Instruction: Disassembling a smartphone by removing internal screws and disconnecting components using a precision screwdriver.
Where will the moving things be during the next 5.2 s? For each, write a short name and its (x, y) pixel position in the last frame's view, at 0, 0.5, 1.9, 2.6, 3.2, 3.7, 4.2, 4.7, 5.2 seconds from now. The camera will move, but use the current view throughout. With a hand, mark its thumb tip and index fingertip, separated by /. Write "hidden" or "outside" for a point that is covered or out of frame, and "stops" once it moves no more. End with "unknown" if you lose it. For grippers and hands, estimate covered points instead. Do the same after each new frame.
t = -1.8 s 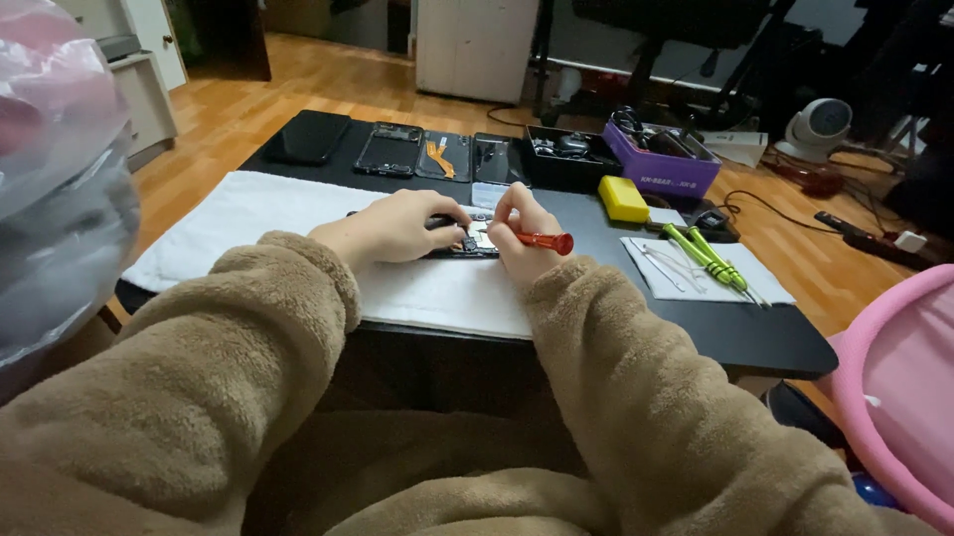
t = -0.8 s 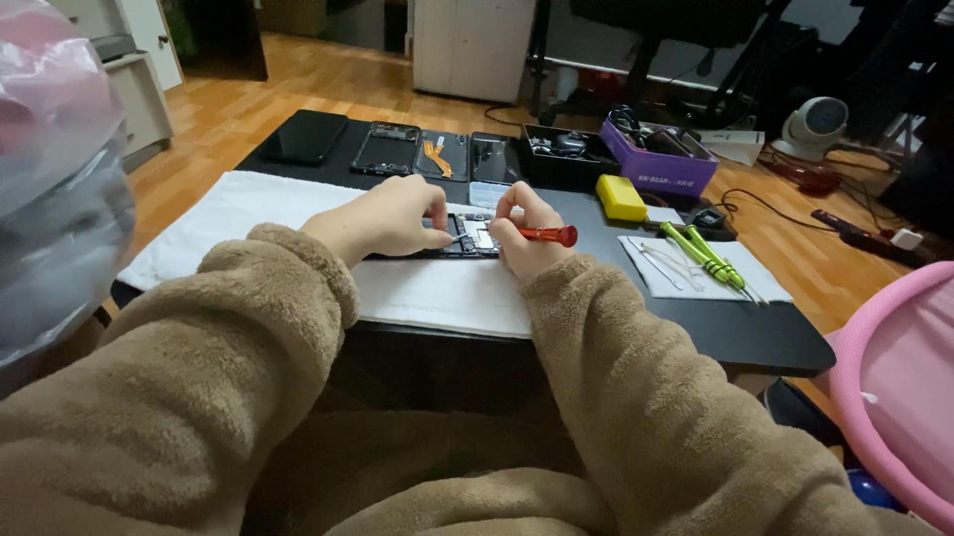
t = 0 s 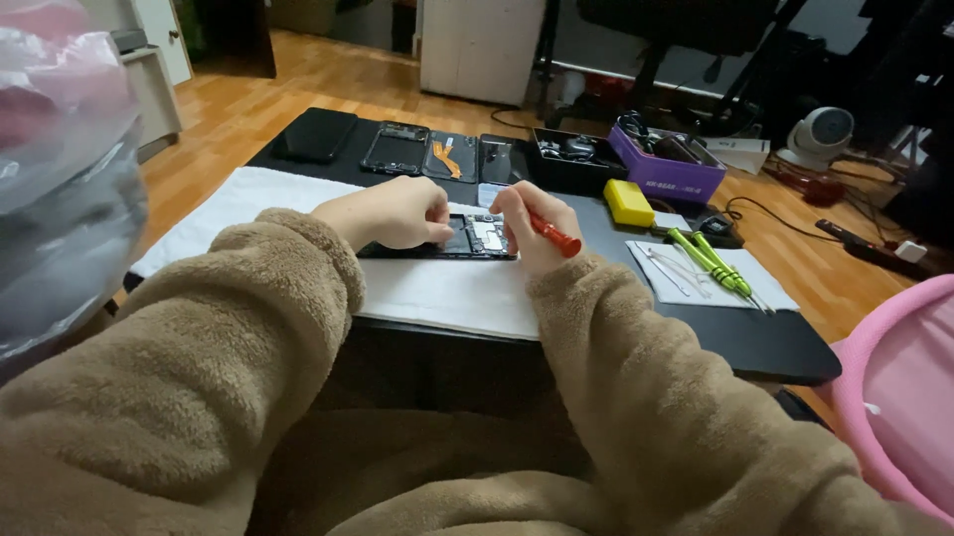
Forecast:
red precision screwdriver: (547, 231) (484, 203) (574, 106) (524, 173) (522, 171) (521, 170) (523, 170) (552, 173) (546, 173)
opened smartphone with exposed circuit boards: (444, 237) (444, 237) (444, 237) (444, 237) (444, 237) (444, 237) (444, 237) (444, 237) (388, 225)
left hand: (448, 233)/(440, 238) (433, 225)/(430, 202) (442, 189)/(445, 188) (390, 230)/(393, 212) (389, 223)/(393, 210) (388, 222)/(392, 211) (387, 222)/(393, 212) (351, 212)/(368, 200) (428, 216)/(448, 198)
right hand: (508, 187)/(492, 209) (464, 213)/(444, 198) (555, 132)/(561, 117) (493, 169)/(483, 201) (490, 168)/(480, 201) (490, 170)/(480, 203) (494, 166)/(481, 199) (519, 167)/(518, 186) (511, 169)/(515, 190)

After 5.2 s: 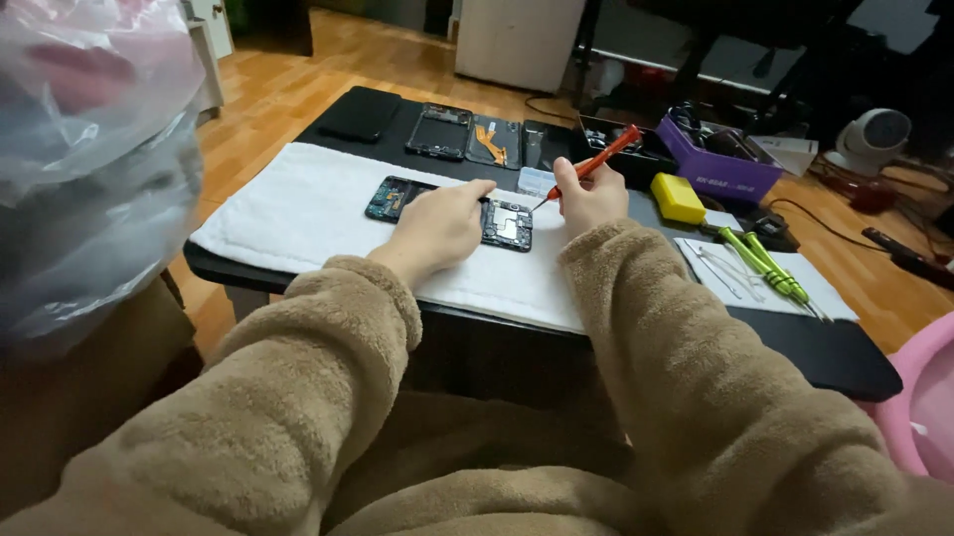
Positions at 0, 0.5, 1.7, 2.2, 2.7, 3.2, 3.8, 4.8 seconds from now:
red precision screwdriver: (592, 165) (594, 131) (481, 157) (482, 156) (478, 154) (483, 157) stops
opened smartphone with exposed circuit boards: (449, 213) (469, 214) (454, 220) (449, 219) (446, 218) (451, 219) (453, 219) (459, 218)
left hand: (468, 204)/(489, 186) (506, 206)/(514, 175) (393, 198)/(405, 195) (437, 231)/(406, 197) (438, 231)/(408, 196) (439, 256)/(401, 205) stops
right hand: (556, 160)/(557, 181) (559, 122)/(554, 144) (457, 149)/(449, 187) (462, 151)/(458, 178) (458, 150)/(456, 181) (464, 147)/(458, 182) (465, 148)/(460, 185) (476, 143)/(462, 152)

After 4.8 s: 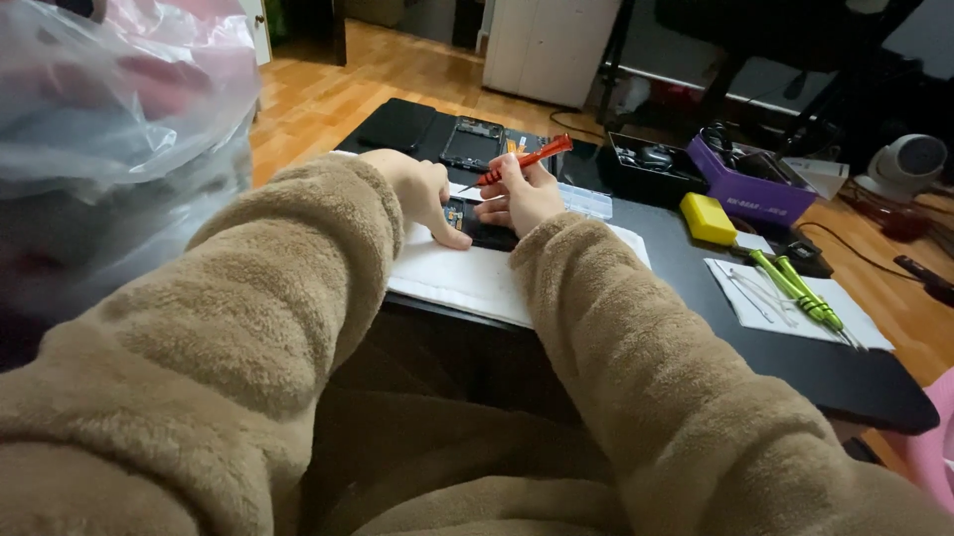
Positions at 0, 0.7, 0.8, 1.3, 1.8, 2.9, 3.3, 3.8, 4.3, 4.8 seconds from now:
left hand: (474, 260)/(438, 206) (469, 260)/(440, 203) (468, 262)/(438, 206) (468, 250)/(442, 203) (466, 247)/(443, 202) (460, 240)/(448, 204) (462, 232)/(449, 208) (461, 230)/(452, 205) (462, 241)/(448, 204) (456, 237)/(446, 205)

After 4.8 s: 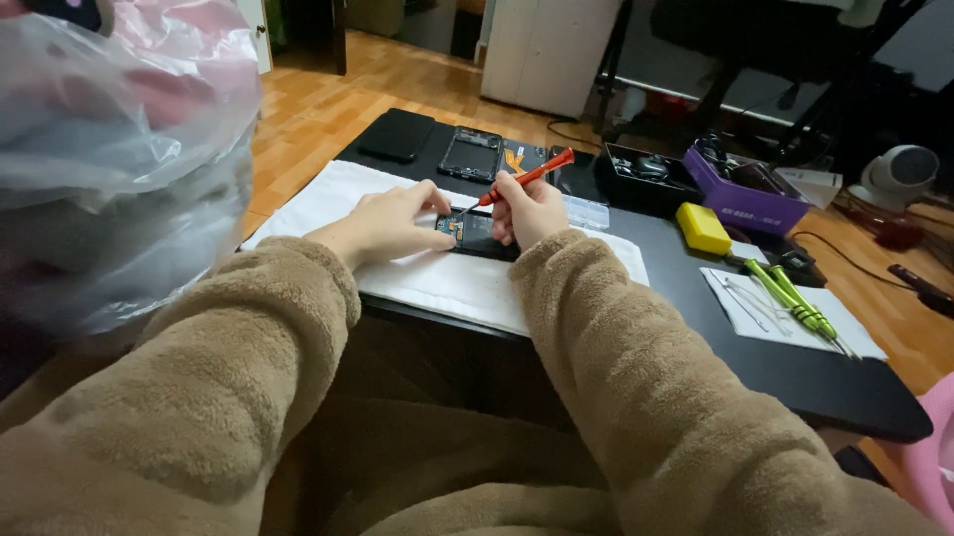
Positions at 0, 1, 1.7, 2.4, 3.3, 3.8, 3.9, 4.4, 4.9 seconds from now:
red precision screwdriver: (522, 180) (522, 180) (522, 218) stops
left hand: (456, 246)/(446, 214) (449, 247)/(444, 217) (434, 223)/(447, 206) (433, 221)/(444, 205) (441, 221)/(448, 209) stops
right hand: (500, 174)/(496, 188) (499, 175)/(495, 188) (475, 217)/(481, 218) (483, 218)/(483, 218) (486, 217)/(485, 214) (487, 219)/(484, 214) (487, 215)/(481, 207) (484, 220)/(476, 215) (487, 218)/(479, 218)

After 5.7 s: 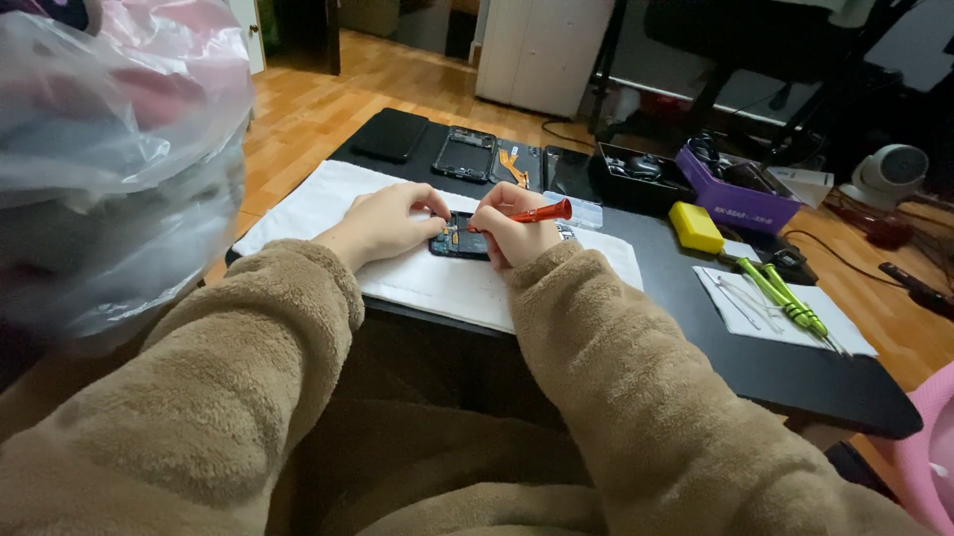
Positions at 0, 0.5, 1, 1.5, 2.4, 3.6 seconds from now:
right hand: (482, 222)/(475, 218) (478, 219)/(473, 216) (478, 219)/(473, 216) (479, 221)/(474, 219) (479, 220)/(474, 217) (461, 222)/(471, 220)

